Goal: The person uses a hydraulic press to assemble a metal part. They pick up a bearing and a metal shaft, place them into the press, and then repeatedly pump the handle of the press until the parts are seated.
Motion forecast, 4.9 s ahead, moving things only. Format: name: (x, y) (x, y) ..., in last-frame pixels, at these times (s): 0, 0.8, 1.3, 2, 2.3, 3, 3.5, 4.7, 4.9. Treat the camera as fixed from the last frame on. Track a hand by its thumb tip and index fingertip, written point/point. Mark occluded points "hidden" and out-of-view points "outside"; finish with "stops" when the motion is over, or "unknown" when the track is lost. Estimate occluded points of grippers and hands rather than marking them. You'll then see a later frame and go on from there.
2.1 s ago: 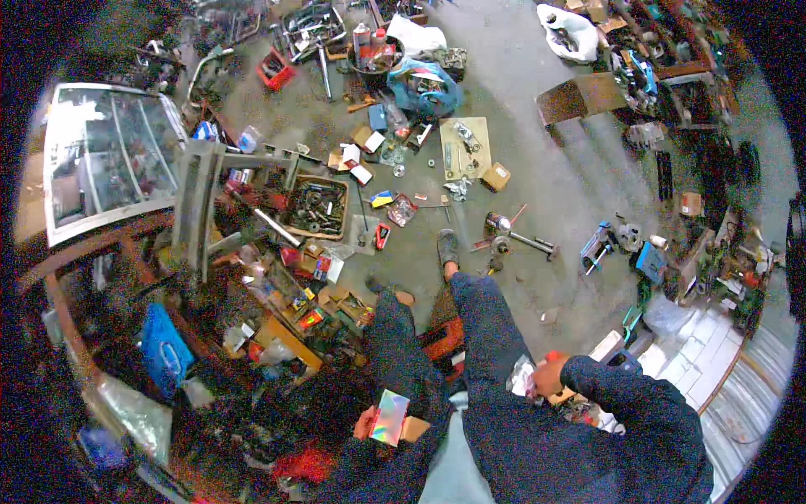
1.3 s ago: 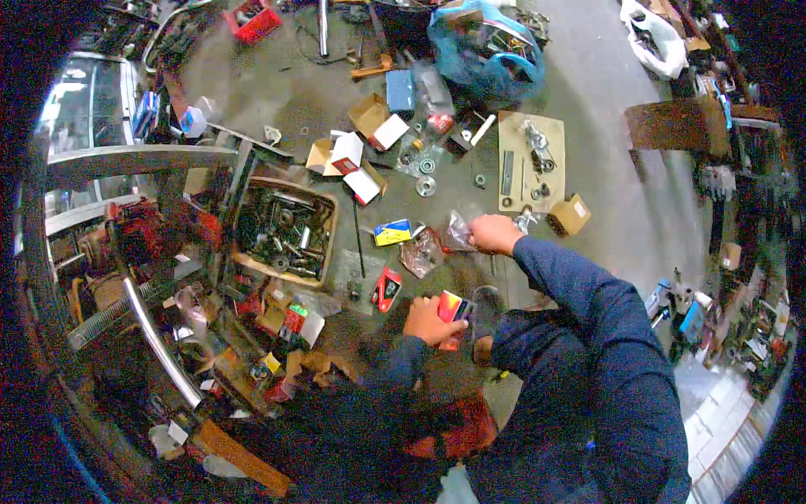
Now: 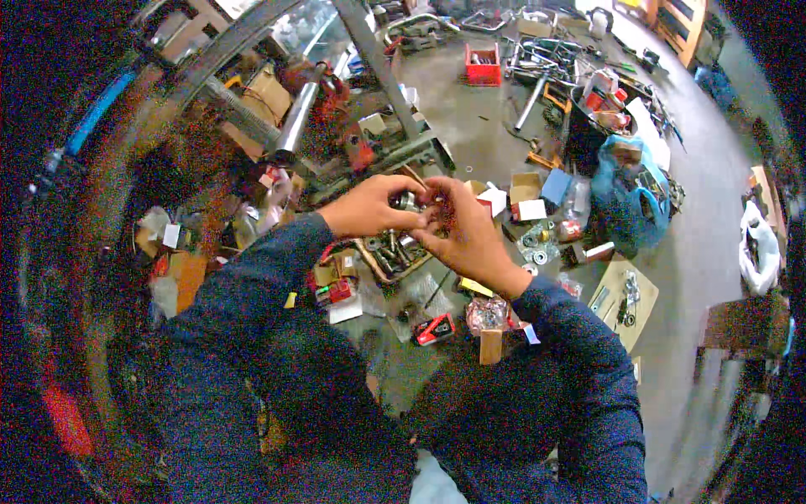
metal shaft with bearing: (417, 204) (343, 142) (353, 142) (353, 134) (351, 137) (361, 138) (352, 140) (351, 145) (351, 146)
red steel support block: hidden (362, 154) (362, 154) (372, 148) (370, 148) (380, 145) (370, 143) stops
left hand: (423, 221)/(424, 196) (348, 149)/(351, 140) (368, 141)/(354, 129) (361, 137)/(356, 130) (358, 133)/(355, 133) (371, 138)/(358, 141) (360, 145)/(350, 137) stops
right hand: (427, 226)/(435, 187) (468, 243)/(467, 213) (386, 188)/(392, 176) (386, 149)/(387, 149) (368, 155)/(372, 165) (380, 150)/(387, 157) (374, 143)/(377, 151) (374, 154)/(409, 147) (369, 157)/(402, 149)

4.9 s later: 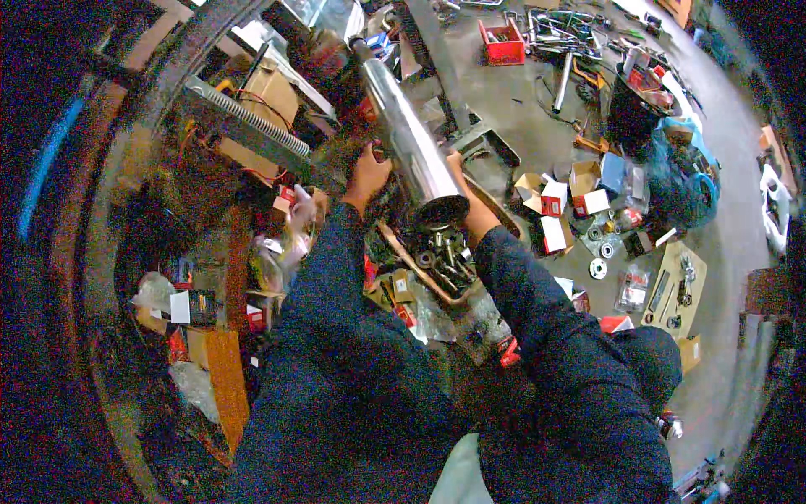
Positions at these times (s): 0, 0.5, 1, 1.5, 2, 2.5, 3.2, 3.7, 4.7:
metal shaft with bearing: (379, 152) (384, 141) (383, 145) (381, 146) (400, 140) (393, 141) (390, 143) (395, 151) (402, 156)
red steel support block: (414, 151) (401, 152) (401, 155) (403, 167) stops
short steel pin: hidden hidden hidden hidden hidden (449, 234) (447, 228) (484, 175) (460, 198)
left hand: (392, 157)/(373, 141) (391, 142)/(383, 124) (394, 148)/(371, 137) (395, 152)/(366, 132) (402, 142)/(406, 129) (397, 149)/(397, 127) (384, 157)/(382, 132) (401, 159)/(406, 140) (418, 168)/(413, 156)
right hand: (407, 163)/(441, 149) (407, 161)/(424, 160) (413, 160)/(424, 154) (425, 148)/(423, 161) (499, 194)/(489, 198) (450, 238)/(453, 235) (458, 226)/(460, 224) (492, 180)/(486, 170) (466, 206)/(466, 205)

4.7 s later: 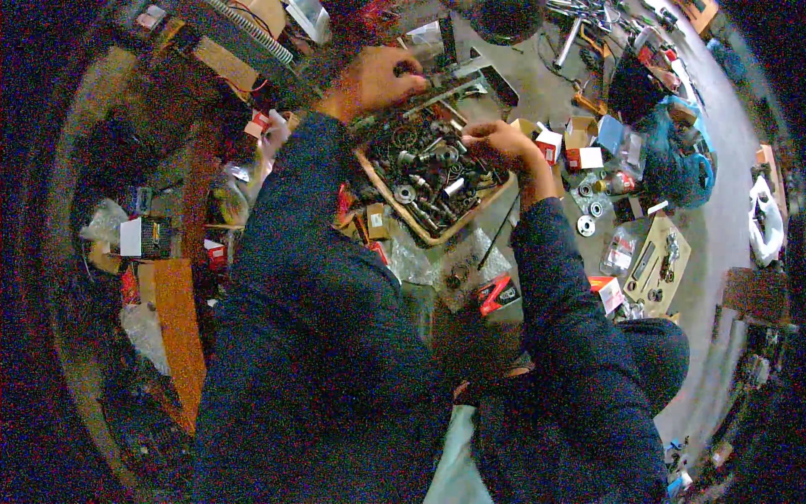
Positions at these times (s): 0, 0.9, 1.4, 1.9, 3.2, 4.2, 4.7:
metal shaft with bearing: (405, 71) (396, 56) (408, 62) (361, 63) (354, 66) (422, 62) (405, 59)
chrome tube press handle: (504, 13) (504, 13) (504, 13) (504, 13) outside (474, 49) (461, 62)
left hand: (422, 85)/(418, 74) (394, 61)/(392, 53) (377, 67)/(391, 64) (371, 76)/(368, 67) (382, 66)/(382, 60) (409, 75)/(419, 64) (398, 68)/(403, 59)
right hand: (464, 137)/(463, 137) (435, 42)/(439, 37) (394, 16)/(407, 32) (352, 17)/(375, 26) (513, 46)/outside (500, 108)/(486, 83) (499, 133)/(477, 95)

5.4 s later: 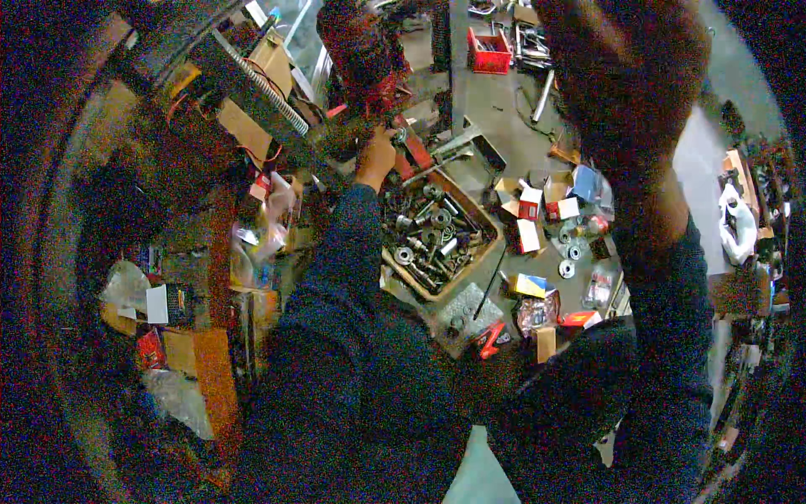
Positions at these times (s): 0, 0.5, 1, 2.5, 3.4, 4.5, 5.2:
chrome tube press handle: hidden hidden outside (461, 155) (456, 161) hidden (462, 90)
left hand: (380, 143)/(387, 133) (381, 140)/(388, 133) (383, 141)/(389, 133) (396, 141)/(404, 131) (397, 140)/(400, 128) (384, 140)/(382, 129) (408, 139)/(381, 119)
right hand: (510, 32)/(515, 29) (527, 44)/(517, 22) (476, 86)/(486, 61) (486, 223)/(476, 215) (459, 255)/(454, 231) (491, 150)/(489, 134) (469, 174)/(480, 160)

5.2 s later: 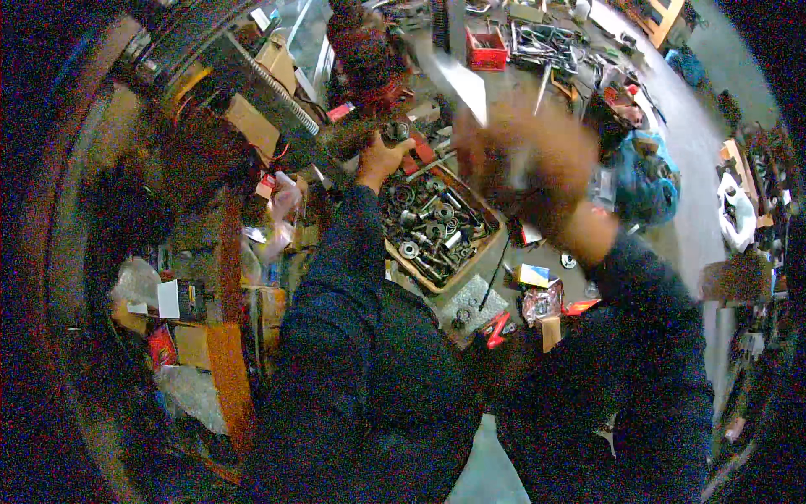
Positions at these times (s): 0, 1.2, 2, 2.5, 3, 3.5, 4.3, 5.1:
metal shaft with bearing: (394, 132) (379, 138) (382, 133) (384, 131) (469, 156) hidden hidden hidden
chrome tube press handle: (463, 88) (447, 84) (424, 136) (496, 69) (498, 129) stops
yellow and blue small box: (534, 275) (534, 275) (534, 275) (534, 275) (534, 275) (534, 275) (523, 259) (506, 252)
left hand: (411, 137)/(384, 118) (402, 135)/(369, 121) (390, 141)/(373, 125) (401, 130)/(393, 126) (470, 154)/(463, 152) (494, 186)/(493, 165) (499, 265)/(501, 235) (501, 251)/(502, 246)
right hand: (472, 166)/(482, 152) (458, 144)/(469, 127) (436, 178)/(429, 161) (445, 77)/(459, 51) (475, 171)/(469, 150) (579, 181)/(580, 190) (523, 268)/(525, 255) (518, 265)/(521, 252)

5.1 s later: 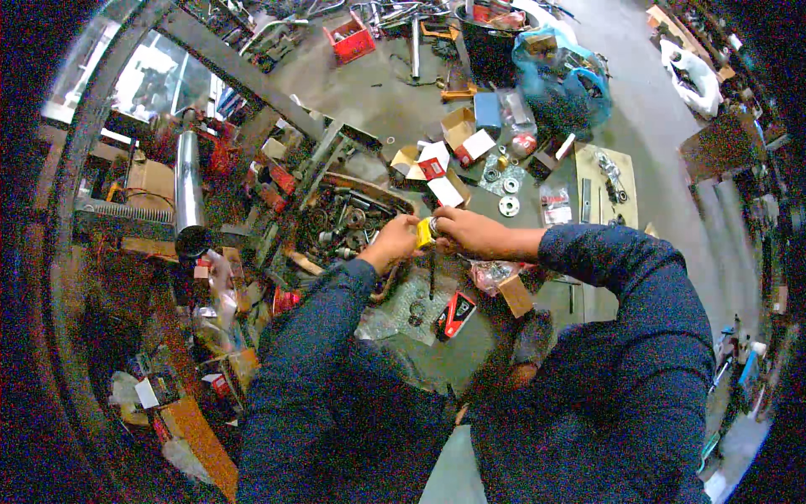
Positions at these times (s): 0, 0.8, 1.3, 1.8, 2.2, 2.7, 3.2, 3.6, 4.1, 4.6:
metal shaft with bearing: hidden hidden hidden hidden (420, 227) (413, 245) (402, 236) (411, 238) (414, 243) (414, 253)
yellow and blue small box: (427, 232) (471, 212) (512, 202) stops
round metal bearing: (509, 205) (509, 205) (509, 205) (519, 161) (432, 204) (410, 240) (407, 231) (416, 235) (420, 239) (419, 249)
left hand: (420, 234)/(422, 227) (340, 224)/(333, 224) (332, 205)/(327, 198) (380, 216)/(376, 210) (421, 244)/(425, 217) (416, 265)/(412, 227) (407, 254)/(399, 218) (406, 255)/(402, 224) (411, 265)/(411, 228) (426, 273)/(411, 245)
right hand: (439, 243)/(438, 227) (486, 217)/(480, 210) (565, 174)/(568, 159) (547, 172)/(545, 160) (459, 217)/(452, 202) (443, 245)/(435, 232) (431, 234)/(428, 223) (430, 232)/(434, 228) (434, 244)/(438, 235) (437, 258)/(440, 241)

